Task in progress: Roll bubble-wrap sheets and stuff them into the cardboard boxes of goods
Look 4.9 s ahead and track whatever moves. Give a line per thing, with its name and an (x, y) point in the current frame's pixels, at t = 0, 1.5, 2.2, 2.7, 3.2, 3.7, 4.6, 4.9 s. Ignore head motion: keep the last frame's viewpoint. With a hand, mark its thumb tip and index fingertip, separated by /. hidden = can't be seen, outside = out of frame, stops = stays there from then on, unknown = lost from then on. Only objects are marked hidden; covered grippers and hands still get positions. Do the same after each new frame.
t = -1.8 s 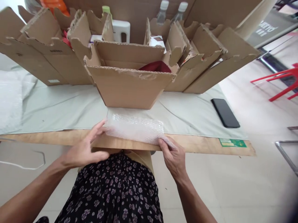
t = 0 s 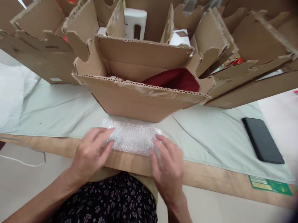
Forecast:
bubble-wrap sheet: (132, 138) (134, 165) (133, 160) (132, 151) (135, 146) (133, 146) (135, 146) (132, 149)
left hand: (110, 138)/(116, 129) (114, 131)/(117, 114) (127, 135)/(134, 128) (121, 175)/(131, 163) (124, 165)/(129, 147) (121, 161)/(128, 159) (125, 145)/(128, 138) (120, 159)/(124, 147)
right hand: (151, 148)/(148, 137) (151, 188)/(160, 172) (132, 195)/(127, 186) (149, 200)/(141, 169) (136, 176)/(130, 167) (143, 166)/(138, 159) (140, 159)/(137, 150) (141, 157)/(136, 150)

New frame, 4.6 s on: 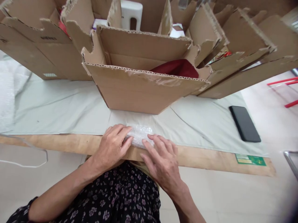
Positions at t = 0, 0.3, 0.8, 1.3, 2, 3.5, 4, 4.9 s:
bubble-wrap sheet: (140, 136) (138, 138) (142, 152) (200, 67) (138, 94) (150, 104) (137, 105) (142, 84)
cardboard box with dark red pouch: (142, 74) (142, 74) (142, 74) (144, 67) (135, 70) (159, 84) (126, 105) (130, 84)
left hand: (130, 136)/(132, 129) (128, 149)/(129, 138) (144, 156)/(144, 155) (110, 87)/(117, 71) (108, 95)/(116, 89) (114, 128)/(87, 92) (116, 160)/(102, 145) (131, 152)/(139, 135)
right hand: (145, 147)/(142, 139) (147, 145)/(141, 139) (151, 157)/(147, 153) (244, 8)/(216, 41) (152, 83)/(156, 85) (192, 116)/(189, 107) (158, 82)/(156, 71) (168, 76)/(157, 59)

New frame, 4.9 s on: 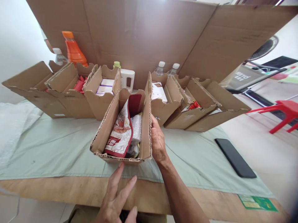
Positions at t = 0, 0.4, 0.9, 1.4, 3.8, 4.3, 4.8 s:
bubble-wrap sheet: (136, 127) (139, 102) (139, 92) stops
cardboard box with dark red pouch: (126, 129) (132, 106) (133, 99) (132, 98) (135, 82) stops
bubble-wrap sheet: hidden hidden hidden hidden outside outside (29, 156)
left hand: (126, 199)/(134, 177) (134, 150)/(141, 137) (123, 133)/(124, 121) (126, 134)/(125, 118) outside outside unknown
right hand: (152, 128)/(145, 112) (154, 125)/(146, 122) (141, 128)/(141, 121) (137, 100)/(136, 100) unknown

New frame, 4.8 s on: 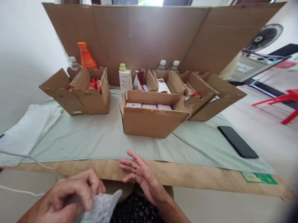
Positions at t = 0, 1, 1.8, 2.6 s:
bubble-wrap sheet: (61, 144) (144, 152) stops
right hand: (138, 169)/(125, 153) (162, 158)/(159, 154) (169, 167)/(163, 162) (167, 166)/(161, 162)

